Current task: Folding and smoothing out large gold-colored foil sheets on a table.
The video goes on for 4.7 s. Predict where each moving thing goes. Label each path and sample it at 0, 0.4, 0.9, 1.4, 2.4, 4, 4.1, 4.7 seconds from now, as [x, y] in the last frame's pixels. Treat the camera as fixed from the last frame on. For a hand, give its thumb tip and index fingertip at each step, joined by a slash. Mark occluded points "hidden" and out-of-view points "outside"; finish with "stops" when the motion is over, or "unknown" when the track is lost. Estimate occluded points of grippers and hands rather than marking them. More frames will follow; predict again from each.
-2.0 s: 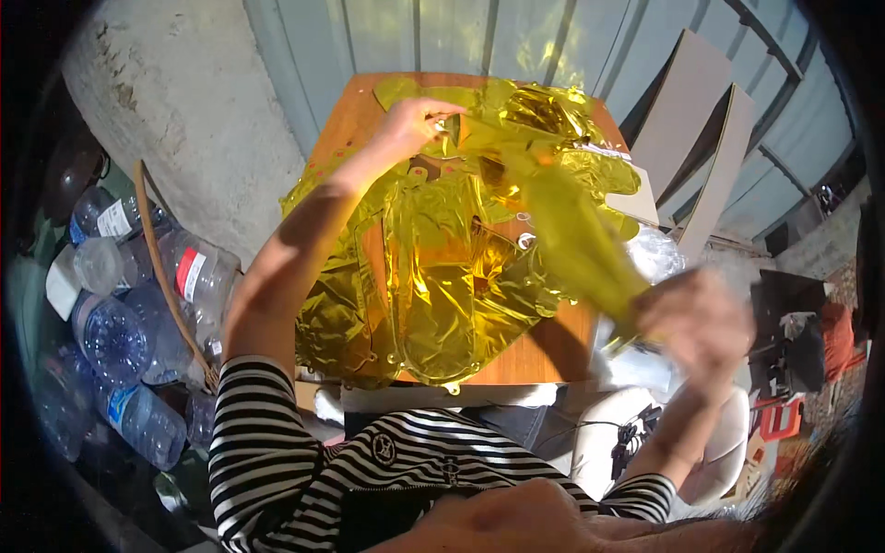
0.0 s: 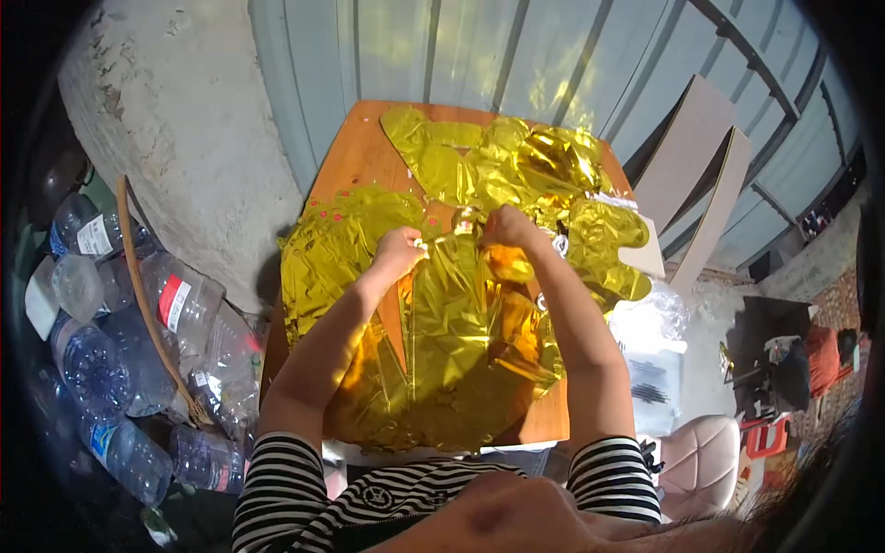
gold foil sheet: [463, 318] [459, 323] [457, 323] [463, 311] [520, 315] [497, 333] [522, 344] [501, 317]
left hand: [424, 250]/[419, 235] [423, 251]/[417, 234] [425, 245]/[419, 232] [443, 233]/[435, 217] [498, 223]/[492, 225] [281, 227]/[353, 218] [334, 252]/[408, 215] [459, 347]/[461, 345]
right hand: [477, 244]/[491, 236] [486, 246]/[484, 232] [476, 236]/[480, 232] [495, 220]/[505, 218] [591, 244]/[591, 243] [715, 218]/[684, 224] [790, 384]/[768, 387] [576, 232]/[571, 237]

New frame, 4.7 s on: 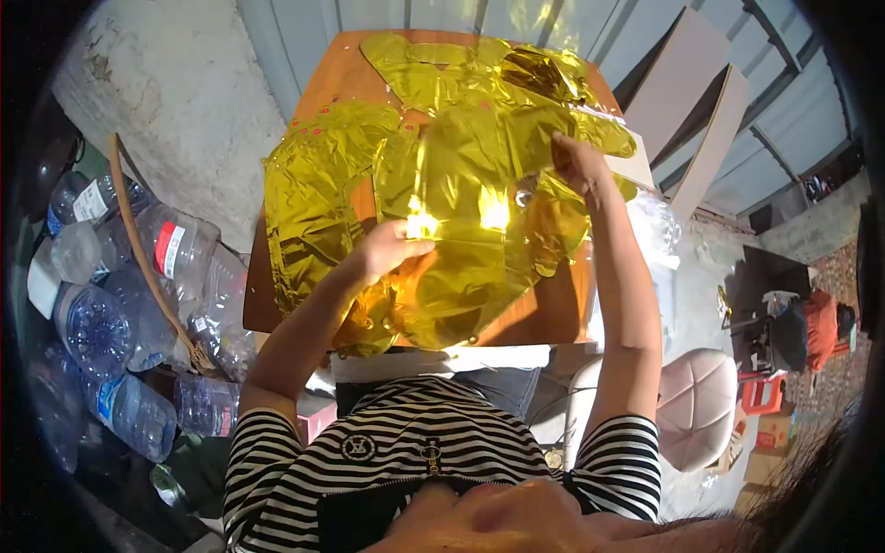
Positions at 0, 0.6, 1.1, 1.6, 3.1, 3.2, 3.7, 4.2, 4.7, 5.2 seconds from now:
gold foil sheet: [477, 214] [472, 231] [465, 232] [470, 227] [457, 231] [458, 231] [464, 231] [474, 227] [466, 229] [461, 227]
left hand: [433, 243]/[436, 243] [434, 254]/[421, 232] [413, 270]/[403, 234] [417, 274]/[409, 250] [423, 272]/[413, 254] [422, 273]/[412, 255] [421, 265]/[410, 250] [437, 268]/[442, 232] [388, 190]/[362, 175] [377, 185]/[353, 169]
right hand: [552, 133]/[547, 138] [552, 154]/[557, 156] [466, 347]/[472, 306] [457, 348]/[463, 314] [452, 360]/[443, 343] stops

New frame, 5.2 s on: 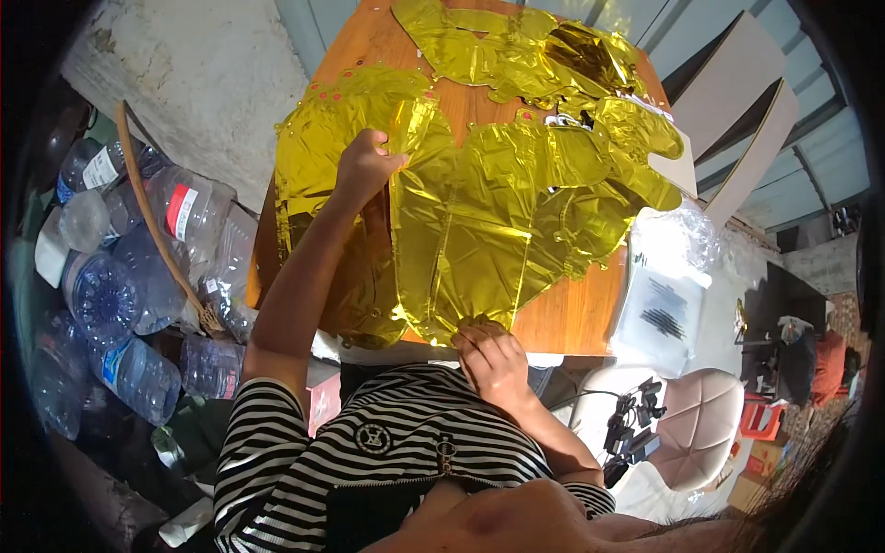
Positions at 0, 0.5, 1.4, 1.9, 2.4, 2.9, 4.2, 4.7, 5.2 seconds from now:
gold foil sheet: [491, 214] [501, 215] [501, 217] [505, 214] [507, 206] [508, 209] [525, 221] [519, 226] [506, 219]
left hand: [403, 157]/[378, 137] [453, 233]/[466, 195] [452, 251]/[469, 216] [450, 237]/[468, 202] [473, 242]/[488, 213] [468, 257]/[481, 226] [505, 121]/[538, 164] [521, 197]/[522, 164] [523, 206]/[537, 168]
right hand: [465, 355]/[460, 338] [465, 354]/[459, 336] [751, 445]/[758, 450] [645, 323]/[650, 309] [614, 242]/[607, 206] [612, 240]/[609, 220] [541, 283]/[537, 271] [587, 227]/[590, 208] [556, 174]/[535, 160]

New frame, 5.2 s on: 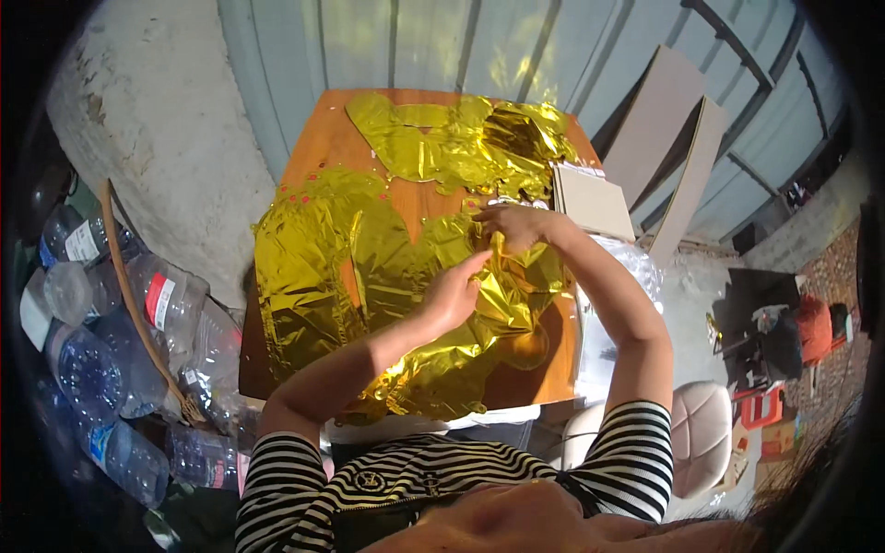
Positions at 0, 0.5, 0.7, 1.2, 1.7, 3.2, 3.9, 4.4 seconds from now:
left hand: [476, 284]/[484, 249] [429, 363]/[420, 348] [433, 373]/[421, 373] [418, 363]/[404, 371] [408, 365]/[390, 372] [404, 420]/[407, 399] [383, 413]/[394, 397] [380, 417]/[390, 403]
right hand: [502, 251]/[482, 241] [497, 212]/[492, 204] [470, 204]/[469, 195] [552, 166]/[562, 139] [467, 433]/[460, 399] [485, 419]/[481, 404] [478, 419]/[474, 410] [475, 420]/[470, 412]

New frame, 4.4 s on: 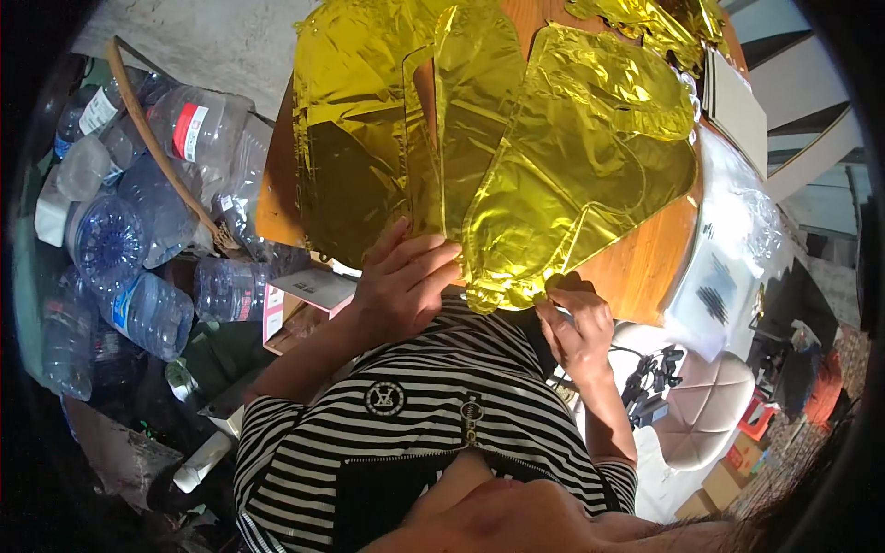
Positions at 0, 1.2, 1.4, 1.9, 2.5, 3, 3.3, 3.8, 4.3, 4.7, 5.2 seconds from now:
gold foil sheet: [567, 155] [574, 159] [577, 156] [579, 152] [570, 144] [567, 144] [565, 144] [566, 149] [570, 146] [581, 152] [590, 155]
left hand: [430, 282]/[448, 268] [471, 292]/[481, 258] [475, 282]/[485, 248] [449, 81]/[428, 64] [463, 60]/[442, 63] [465, 63]/[449, 65] [467, 66]/[446, 69] [465, 65]/[449, 67] [477, 60]/[461, 60] [541, 74]/[527, 63] [548, 96]/[543, 83]
right hand: [543, 312]/[543, 304] [533, 317]/[540, 302] [533, 312]/[543, 293] [524, 203]/[511, 176] [510, 206]/[492, 186] [505, 212]/[498, 192] [501, 225]/[501, 196] [490, 244]/[504, 199] [487, 244]/[499, 200] [490, 239]/[499, 204] [509, 250]/[493, 223]

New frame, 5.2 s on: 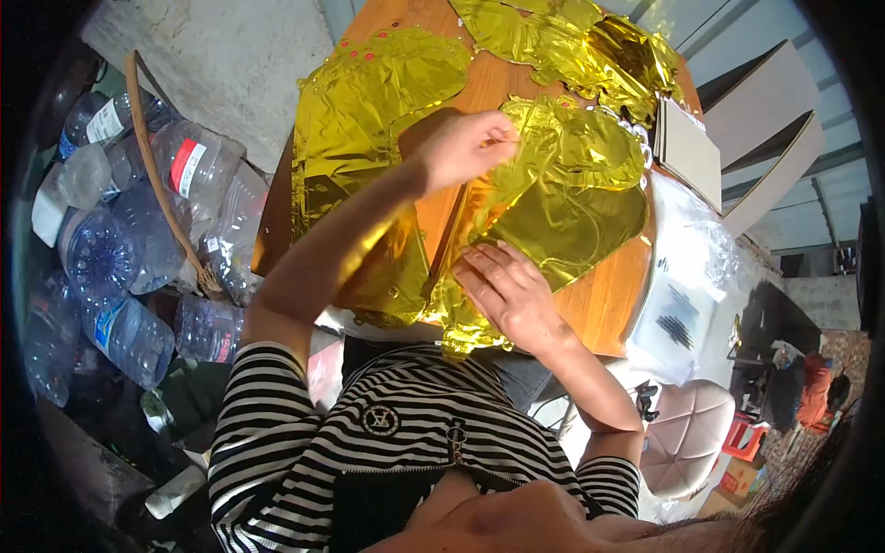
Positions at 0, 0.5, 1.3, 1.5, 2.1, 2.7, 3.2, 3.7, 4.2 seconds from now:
left hand: [511, 158]/[507, 147] [470, 216]/[496, 184] [503, 197]/[520, 166] [512, 194]/[527, 167] [484, 188]/[493, 147] [495, 235]/[513, 190] [502, 240]/[520, 199] [514, 221]/[528, 185] [520, 213]/[536, 173]
right hand: [477, 293]/[463, 269] [472, 276]/[460, 257] [456, 309]/[456, 280] [454, 310]/[455, 283] [487, 303]/[501, 264] [501, 296]/[516, 262] [496, 307]/[510, 269] [459, 328]/[463, 296] [456, 336]/[463, 302]

